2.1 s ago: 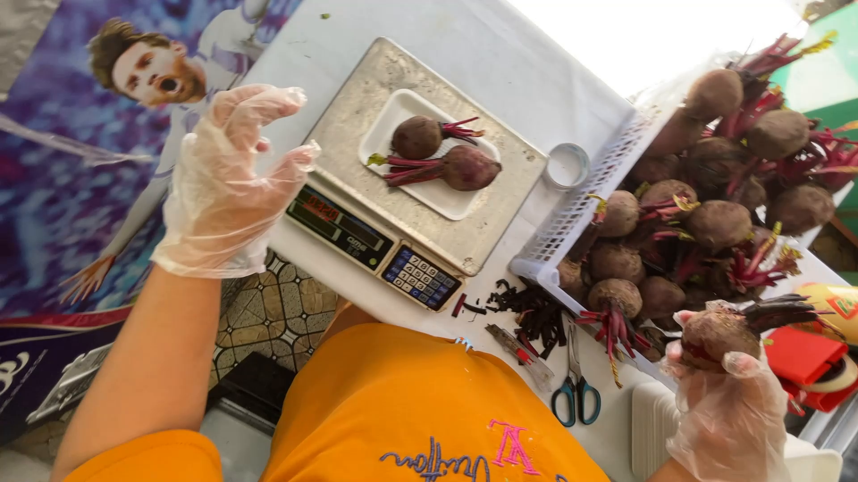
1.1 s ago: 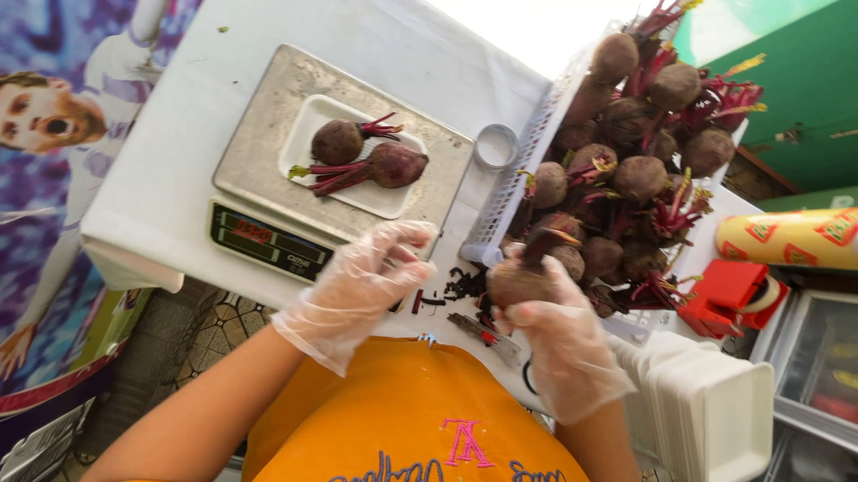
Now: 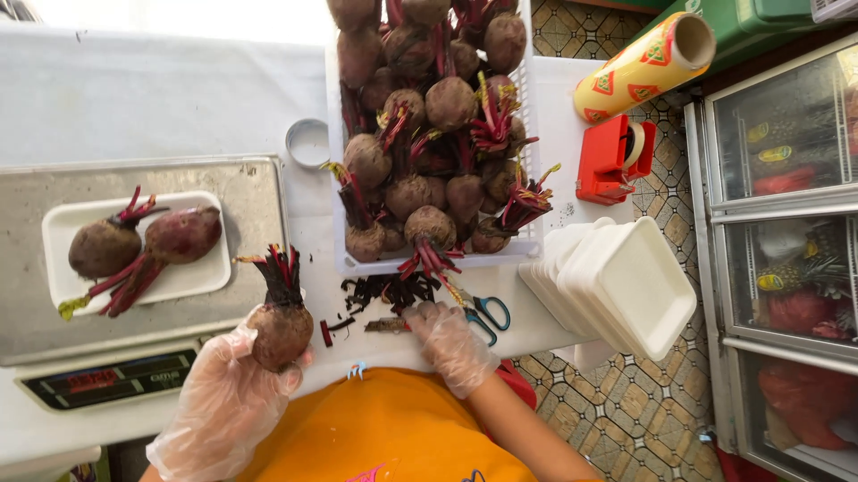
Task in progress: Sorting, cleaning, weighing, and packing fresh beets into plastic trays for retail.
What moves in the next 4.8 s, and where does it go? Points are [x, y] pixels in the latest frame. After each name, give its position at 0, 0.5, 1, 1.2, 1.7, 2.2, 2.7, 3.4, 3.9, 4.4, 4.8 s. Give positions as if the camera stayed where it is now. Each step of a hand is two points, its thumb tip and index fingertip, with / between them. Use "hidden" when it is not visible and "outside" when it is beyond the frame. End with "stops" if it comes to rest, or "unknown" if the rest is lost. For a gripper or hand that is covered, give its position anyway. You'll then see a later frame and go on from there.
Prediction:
beet with dark trimmed stalks: [280, 332] [327, 313] [349, 290] [352, 297] [403, 331] [403, 349] [412, 366] [413, 347] [416, 357] stops
red utility knife: [393, 325] [442, 337] [556, 319] [561, 313] [455, 329] [458, 342] [464, 348] [460, 336] [462, 342] stops
left hand: [251, 342]/[277, 312] [322, 329]/[334, 293] [350, 304]/[354, 257] [351, 307]/[350, 262] [379, 321]/[418, 304] [378, 324]/[426, 329] [379, 355]/[422, 322] [382, 330]/[429, 331] [400, 359]/[422, 320] [420, 377]/[417, 325] [414, 379]/[416, 325]
right hand: [422, 332]/[408, 311] [462, 340]/[452, 331] [541, 346]/[536, 313] [571, 322]/[542, 293] [479, 343]/[444, 301] [463, 360]/[433, 321] [466, 370]/[448, 338] [472, 353]/[446, 305] [467, 360]/[445, 314] [476, 361]/[445, 320] [470, 357]/[445, 323]

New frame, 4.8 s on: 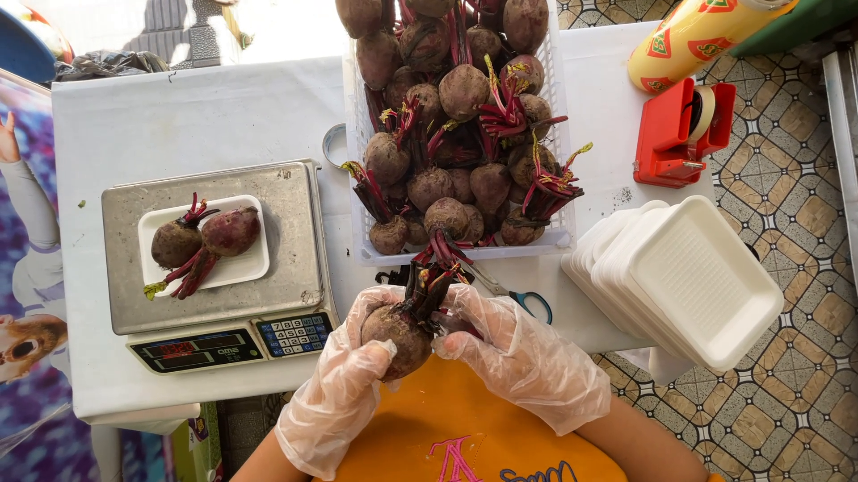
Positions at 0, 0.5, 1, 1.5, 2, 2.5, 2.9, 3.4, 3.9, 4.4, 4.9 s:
beet with dark trimmed stalks: [397, 337] [393, 317] [391, 316] [388, 318] [363, 317] [371, 330] [374, 336] [381, 342] [379, 337] [396, 323] [395, 329]
red utility knife: [456, 324] [447, 311] [449, 308] [444, 316] [445, 308] [428, 322] [430, 325] [432, 326] [438, 329] [452, 274] [473, 263]
left hand: [384, 353]/[403, 303] [379, 326]/[393, 286] [382, 336]/[383, 289] [370, 332]/[382, 285] [331, 307]/[357, 293] [346, 293]/[398, 325] [350, 304]/[387, 329] [355, 331]/[389, 300] [352, 314]/[391, 301] [401, 339]/[392, 295] [388, 332]/[387, 296]
right hand: [443, 335]/[431, 302] [454, 325]/[430, 282] [454, 314]/[437, 289] [446, 326]/[418, 290] [453, 316]/[442, 282] [431, 338]/[418, 293] [428, 342]/[427, 308] [428, 343]/[421, 298] [438, 353]/[436, 295] [418, 294]/[414, 274] [434, 282]/[455, 272]

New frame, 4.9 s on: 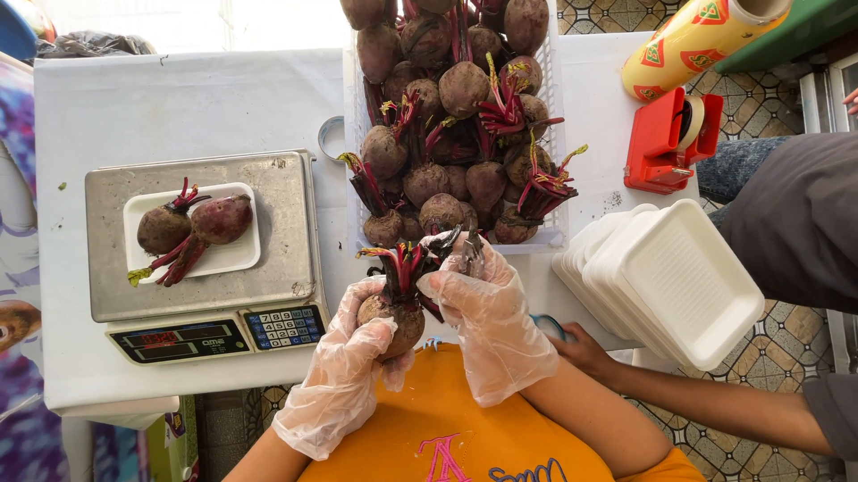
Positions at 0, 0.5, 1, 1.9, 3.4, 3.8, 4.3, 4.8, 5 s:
beet with dark trimmed stalks: [391, 321] [392, 323] [387, 320] [357, 312] [367, 313] [369, 316] [355, 311] stops
red utility knife: [472, 257] [464, 256] [446, 265] [415, 306] [415, 301] [415, 301] [418, 314] stops
left hand: [384, 324]/[384, 289] [378, 312]/[384, 286] [368, 307]/[376, 284] [384, 344]/[363, 282] [400, 324]/[352, 276] [405, 342]/[372, 283] [389, 330]/[340, 271] [392, 331]/[348, 271] [398, 333]/[352, 274]
right hand: [433, 275]/[453, 266] [434, 270]/[431, 263] [411, 286]/[417, 275] [424, 320]/[407, 276] [415, 320]/[409, 280] [414, 318]/[415, 302] [422, 329]/[398, 291] [412, 326]/[397, 283] [413, 331]/[383, 285]

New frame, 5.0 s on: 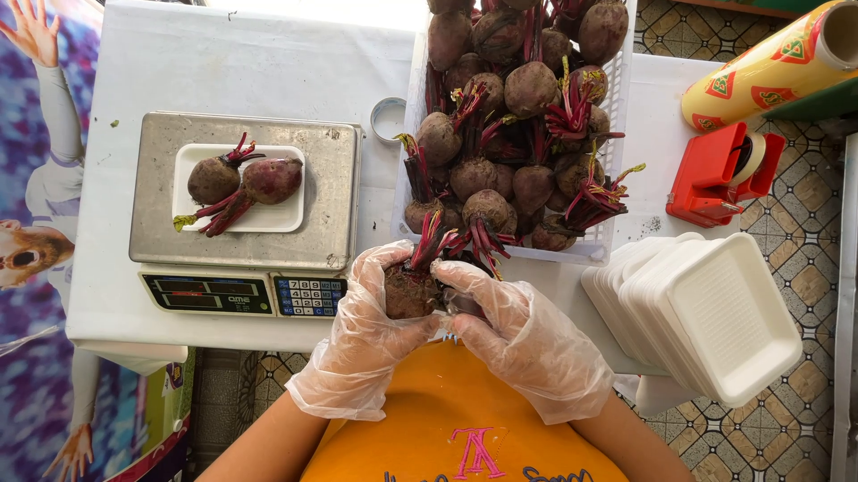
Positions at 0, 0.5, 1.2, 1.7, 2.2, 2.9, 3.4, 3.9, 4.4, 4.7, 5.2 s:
beet with dark trimmed stalks: [412, 289] [412, 290] [412, 288] [401, 287] [400, 282] [413, 293] [409, 298] [410, 295] [407, 293] [407, 293] [391, 286]
left hand: [444, 319]/[407, 253] [444, 321]/[419, 257] [431, 307]/[413, 251] [408, 323]/[412, 253] [375, 285]/[411, 264] [402, 314]/[415, 262] [373, 290]/[428, 284] [385, 295]/[423, 268] [395, 316]/[409, 262] [393, 308]/[408, 259] [359, 276]/[404, 280]
right hand: [461, 319]/[438, 269] [468, 309]/[447, 270] [460, 310]/[455, 247] [458, 313]/[437, 256] [469, 297]/[453, 253] [457, 304]/[441, 259] [458, 306]/[452, 266] [454, 316]/[441, 264] [454, 308]/[435, 261] [453, 297]/[435, 263] [456, 315]/[430, 264]

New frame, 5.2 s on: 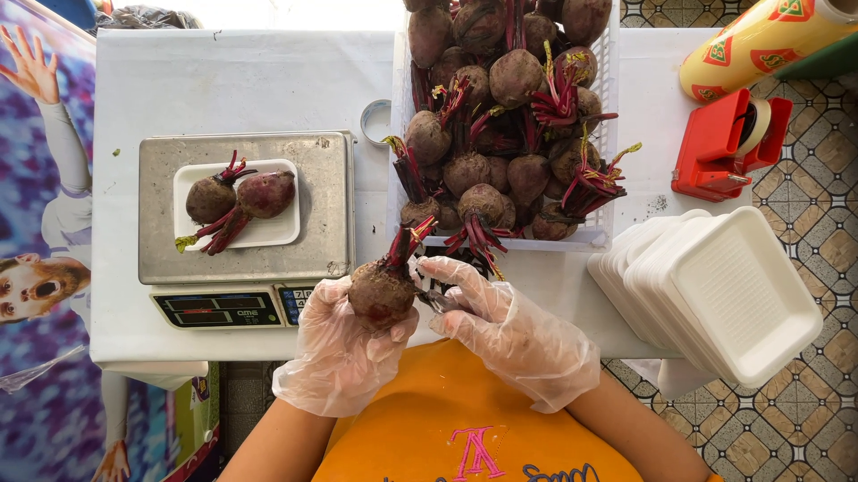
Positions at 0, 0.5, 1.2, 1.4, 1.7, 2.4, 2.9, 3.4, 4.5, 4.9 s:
beet with dark trimmed stalks: [382, 292] [389, 290] [357, 289] [362, 293] [374, 298] [432, 313] [374, 307] [178, 317] [189, 183] [191, 188]
red utility knife: [445, 304] [447, 287] [511, 305] [519, 279] [526, 271] [538, 275] [546, 279] stops
small round brown beet: [210, 199] [210, 199] [210, 199] [210, 199] [210, 199] [210, 199] [210, 199] [210, 199] [195, 213] [186, 218]
left hand: [349, 284]/[394, 285] [359, 280]/[411, 279] [384, 311]/[338, 252] [387, 310]/[335, 257] [388, 312]/[356, 265] [446, 342]/[422, 282] [400, 334]/[357, 267] [191, 337]/[158, 287] [201, 199]/[191, 171] [195, 217]/[192, 165]
right hand: [446, 316]/[418, 266] [445, 297]/[422, 260] [490, 320]/[486, 305] [505, 302]/[503, 268] [503, 304]/[510, 269] [478, 293]/[482, 267] [416, 304]/[415, 250] [172, 348]/[180, 285] [210, 209]/[187, 186] [252, 210]/[236, 181]

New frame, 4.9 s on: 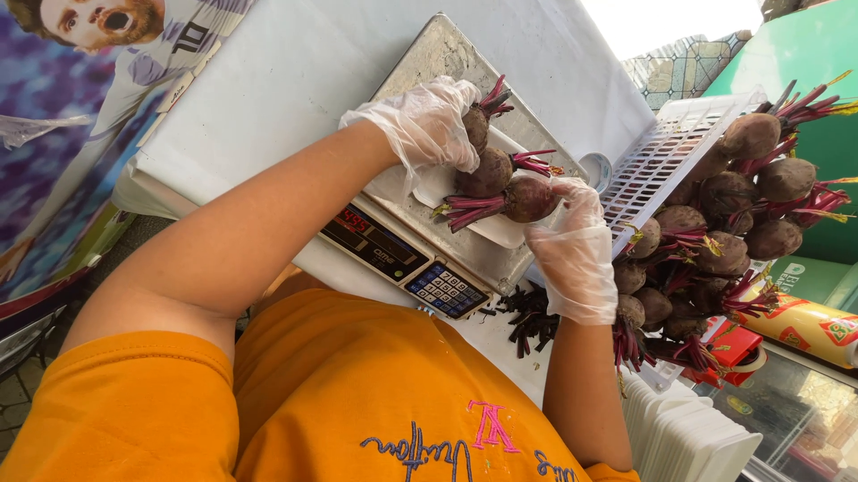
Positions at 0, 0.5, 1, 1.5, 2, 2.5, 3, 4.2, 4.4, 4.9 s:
beet with dark trimmed stalks: [473, 126] [488, 109] [519, 147] [506, 159] [455, 114] [431, 106] [482, 130] [494, 147] [499, 150] [490, 128]
small round brown beet: [485, 171] [485, 171] hidden hidden hidden [532, 129] [522, 159] [524, 165] [533, 168] [525, 154]
left hand: [470, 168]/[476, 95] [502, 146]/[466, 38] [488, 172]/[536, 88] [491, 173]/[503, 124] [482, 188]/[428, 92] [458, 181]/[401, 96] [496, 167]/[456, 121] [503, 188]/[472, 135] [506, 196]/[482, 138] [501, 166]/[473, 118]
right hand: [536, 215]/[554, 186] [485, 189]/[510, 114] [500, 174]/[524, 110] [513, 204]/[545, 113] [530, 119]/[507, 124] [504, 146]/[525, 103] [524, 161]/[527, 140] [539, 178]/[534, 140] [560, 181]/[552, 142] [523, 233]/[539, 181]

